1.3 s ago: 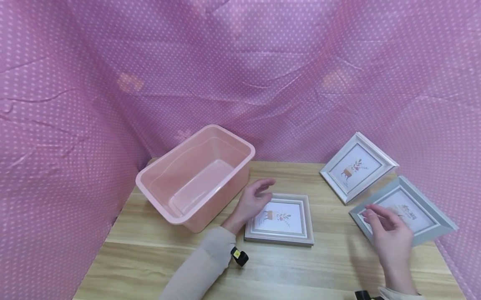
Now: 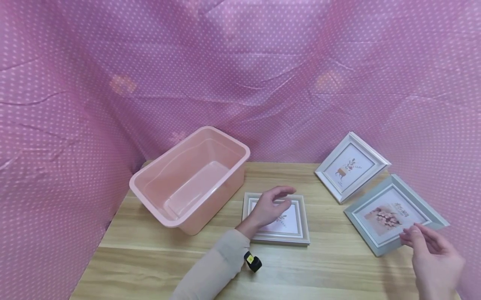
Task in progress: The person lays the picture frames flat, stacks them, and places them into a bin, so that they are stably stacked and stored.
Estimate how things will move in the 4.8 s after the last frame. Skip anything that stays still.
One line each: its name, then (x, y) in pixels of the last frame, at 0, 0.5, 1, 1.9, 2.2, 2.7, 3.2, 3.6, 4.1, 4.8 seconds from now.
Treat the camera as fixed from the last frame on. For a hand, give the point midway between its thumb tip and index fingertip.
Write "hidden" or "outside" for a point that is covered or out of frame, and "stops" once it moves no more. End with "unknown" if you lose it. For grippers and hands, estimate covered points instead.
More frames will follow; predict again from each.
gray-green picture frame with flower bouquet print: (391, 217) (391, 217) (391, 217) (395, 217) (394, 217) (387, 211) (374, 207) (358, 202) (345, 199) (325, 196)
right hand: (408, 224) (427, 231) (426, 228) (433, 226) (439, 225) (428, 215) (414, 208) (398, 200) (382, 193) (358, 188)

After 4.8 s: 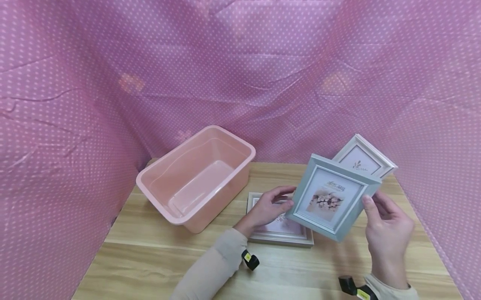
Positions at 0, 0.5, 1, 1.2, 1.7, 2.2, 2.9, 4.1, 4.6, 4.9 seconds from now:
gray-green picture frame with flower bouquet print: (331, 197) (323, 199) (320, 200) (318, 199) (318, 196) (315, 194) (308, 195) (301, 196) (299, 197) (297, 197)
left hand: (291, 194) (286, 193) (283, 195) (282, 196) (277, 212) (272, 211) (264, 205) (257, 198) (254, 196) (252, 195)
right hand: (364, 190) (356, 189) (353, 190) (351, 190) (349, 188) (348, 188) (351, 188) (346, 196) (342, 201) (341, 204)

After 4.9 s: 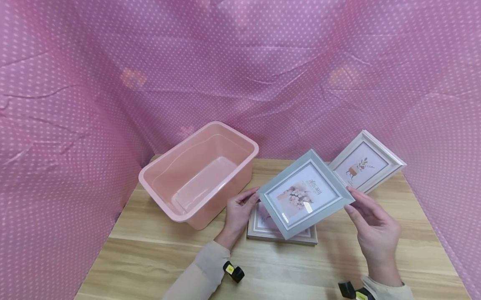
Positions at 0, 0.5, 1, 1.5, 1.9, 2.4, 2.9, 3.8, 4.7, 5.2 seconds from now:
gray-green picture frame with flower bouquet print: (301, 194) (300, 195) (299, 195) (295, 195) (293, 197) (291, 199) (289, 202) (284, 208) stops
right hand: (346, 201) (345, 204) (343, 205) (337, 212) (333, 215) (329, 220) (326, 223) (318, 231) (312, 233) (310, 234)

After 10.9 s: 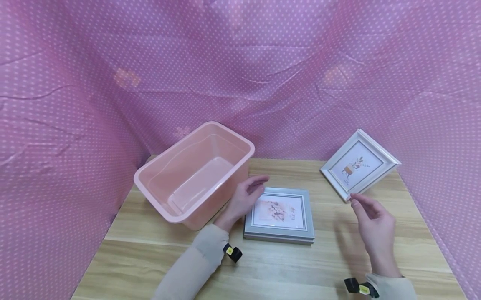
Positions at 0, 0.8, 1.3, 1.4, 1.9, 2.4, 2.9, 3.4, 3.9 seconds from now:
left hand: (262, 182) (276, 179) (284, 180) (284, 179) (288, 178) stops
right hand: (349, 197) (367, 189) (377, 188) (378, 187) (376, 178) (370, 177) (372, 179) (380, 175) (381, 172)

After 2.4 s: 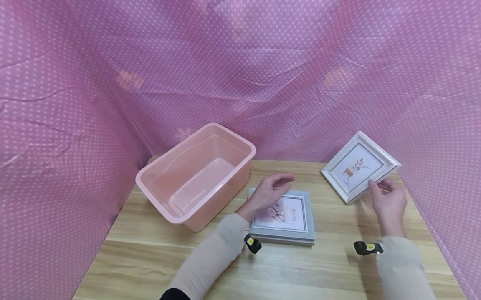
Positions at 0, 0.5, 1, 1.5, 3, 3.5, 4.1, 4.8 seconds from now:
white picture frame with potted plant print: (357, 167) (360, 168) (362, 166) (357, 164) (332, 172) (329, 175) (321, 177) (319, 179)
right hand: (371, 180) (373, 181) (381, 177) (382, 174) (357, 174) (354, 175) (347, 176) (344, 179)

